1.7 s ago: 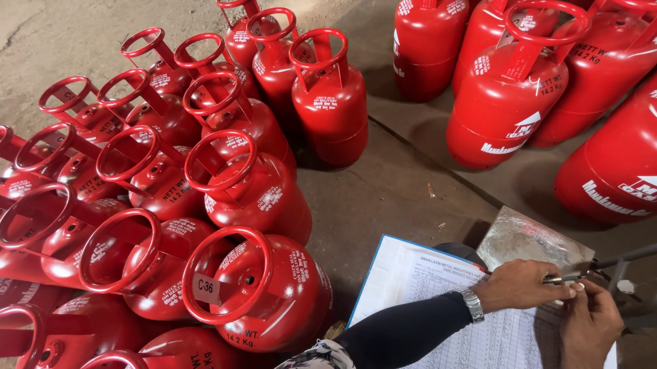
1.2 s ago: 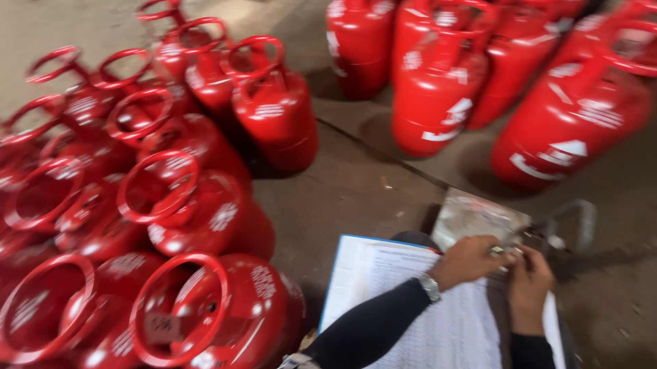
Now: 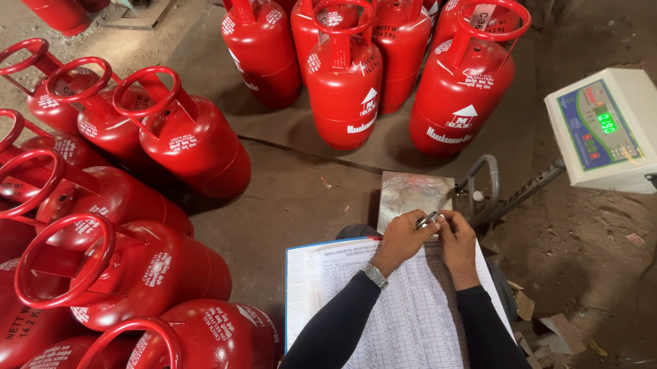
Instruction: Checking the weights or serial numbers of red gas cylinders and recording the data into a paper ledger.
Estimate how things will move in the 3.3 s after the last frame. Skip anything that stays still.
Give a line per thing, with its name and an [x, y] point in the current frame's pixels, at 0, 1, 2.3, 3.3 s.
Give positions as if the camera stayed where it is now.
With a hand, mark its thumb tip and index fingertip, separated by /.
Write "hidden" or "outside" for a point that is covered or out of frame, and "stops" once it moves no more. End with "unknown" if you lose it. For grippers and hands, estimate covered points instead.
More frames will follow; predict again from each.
red gas cylinder: [149, 272] [149, 272] [149, 272] [214, 228]
dark pen: [426, 219] [425, 220] hidden [212, 248]
left hand: [439, 224]/[425, 232] [437, 225]/[425, 233] [148, 181]/[135, 188] [216, 245]/[203, 248]
right hand: [440, 218]/[436, 215] [438, 218]/[435, 214] [448, 214]/[443, 212] [425, 213]/[422, 210]

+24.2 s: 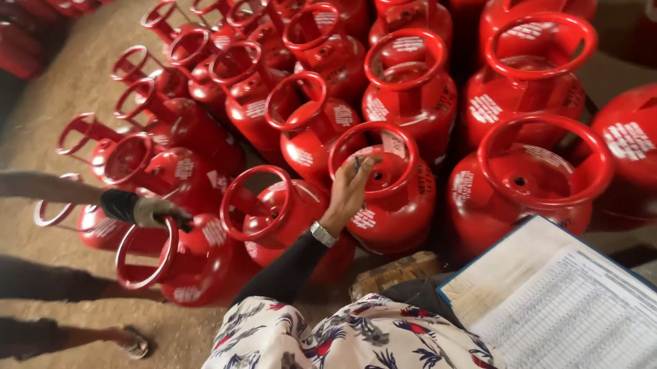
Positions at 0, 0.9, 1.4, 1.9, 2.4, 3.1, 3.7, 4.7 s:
red gas cylinder: [390, 197] [419, 201] stops
dark pen: [357, 165] outside outside outside outside outside outside outside
left hand: [365, 161]/[376, 160] outside outside outside outside outside outside outside
right hand: [656, 248]/[649, 247] outside outside outside outside outside outside outside

